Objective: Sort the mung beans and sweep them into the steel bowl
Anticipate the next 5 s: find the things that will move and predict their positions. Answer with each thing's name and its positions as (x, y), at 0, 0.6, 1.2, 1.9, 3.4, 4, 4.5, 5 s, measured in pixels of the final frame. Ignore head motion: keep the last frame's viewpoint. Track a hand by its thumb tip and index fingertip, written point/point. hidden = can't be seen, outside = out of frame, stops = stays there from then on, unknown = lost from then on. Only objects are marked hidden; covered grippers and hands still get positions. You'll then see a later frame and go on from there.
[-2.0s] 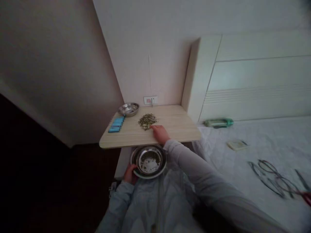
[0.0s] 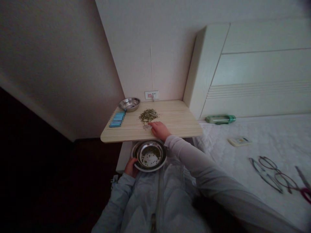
clear plastic protractor: (146, 125) (145, 127) (141, 126) (140, 129) (144, 137) (144, 132) (144, 133) (151, 125)
right hand: (153, 129)/(148, 124) (151, 130)/(147, 126) (147, 129)/(143, 125) (148, 131)/(142, 128) (152, 141)/(146, 138) (151, 131)/(146, 129) (151, 133)/(146, 132) (156, 126)/(153, 122)

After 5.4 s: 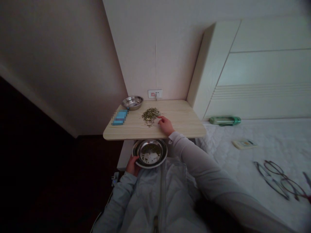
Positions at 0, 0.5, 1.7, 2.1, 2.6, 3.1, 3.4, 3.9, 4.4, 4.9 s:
clear plastic protractor: (155, 122) (154, 122) (152, 124) (153, 125) (152, 126) (152, 126) (153, 126) (152, 127) stops
right hand: (161, 121)/(158, 118) (160, 123)/(156, 119) (159, 125)/(155, 121) (159, 126)/(155, 122) (159, 126)/(155, 123) (159, 126)/(155, 123) (159, 126)/(155, 123) (159, 127)/(155, 124) stops

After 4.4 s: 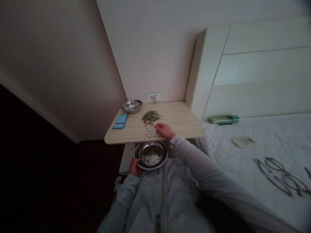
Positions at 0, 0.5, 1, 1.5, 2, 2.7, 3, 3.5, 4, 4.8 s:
clear plastic protractor: (151, 131) (151, 131) (151, 132) (153, 132) (153, 133) (154, 133) (154, 133) (154, 126) (153, 127) (153, 129)
right hand: (158, 130)/(154, 129) (158, 130)/(154, 129) (158, 130)/(155, 130) (158, 129)/(156, 130) (158, 129)/(156, 129) (159, 128)/(156, 129) (158, 129)/(155, 130) (160, 126)/(158, 123) (160, 127)/(157, 125) (160, 128)/(157, 126)

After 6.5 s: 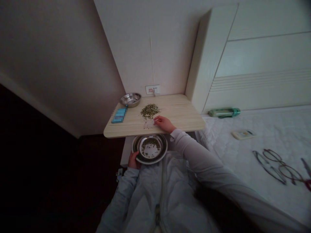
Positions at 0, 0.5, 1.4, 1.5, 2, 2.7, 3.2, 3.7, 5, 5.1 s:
clear plastic protractor: (150, 123) (149, 123) (138, 127) (139, 127) (143, 129) (144, 126) (145, 128) (145, 128) (155, 113) (155, 113)
right hand: (155, 122)/(154, 121) (155, 122)/(153, 121) (144, 124)/(141, 124) (144, 124)/(141, 124) (149, 125)/(145, 125) (152, 125)/(148, 123) (152, 126)/(149, 124) (151, 126)/(149, 124) (162, 116)/(162, 114) (161, 116)/(162, 114)

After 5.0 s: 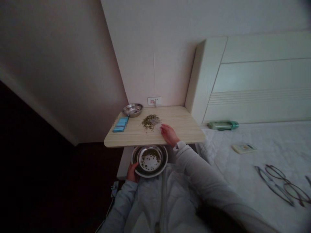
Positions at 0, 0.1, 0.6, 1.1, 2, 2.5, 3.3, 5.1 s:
clear plastic protractor: (156, 124) (156, 124) (156, 123) (154, 126) (147, 131) (150, 128) (155, 127) (163, 122)
right hand: (163, 127)/(163, 125) (162, 127)/(163, 125) (162, 127)/(163, 126) (158, 129)/(157, 127) (154, 133)/(153, 132) (154, 130)/(155, 129) (158, 128)/(157, 127) (168, 125)/(168, 123)

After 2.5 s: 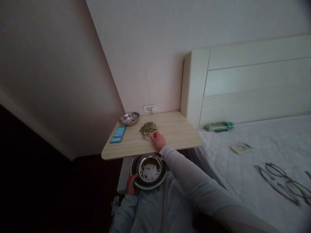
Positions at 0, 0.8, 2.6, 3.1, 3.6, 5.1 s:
clear plastic protractor: (148, 136) (152, 134) (160, 128) (156, 126) (158, 126) (155, 132)
right hand: (152, 137)/(152, 136) (156, 135)/(155, 134) (165, 131)/(165, 129) (161, 128)/(160, 128) (163, 129)/(161, 128) (160, 132)/(158, 131)

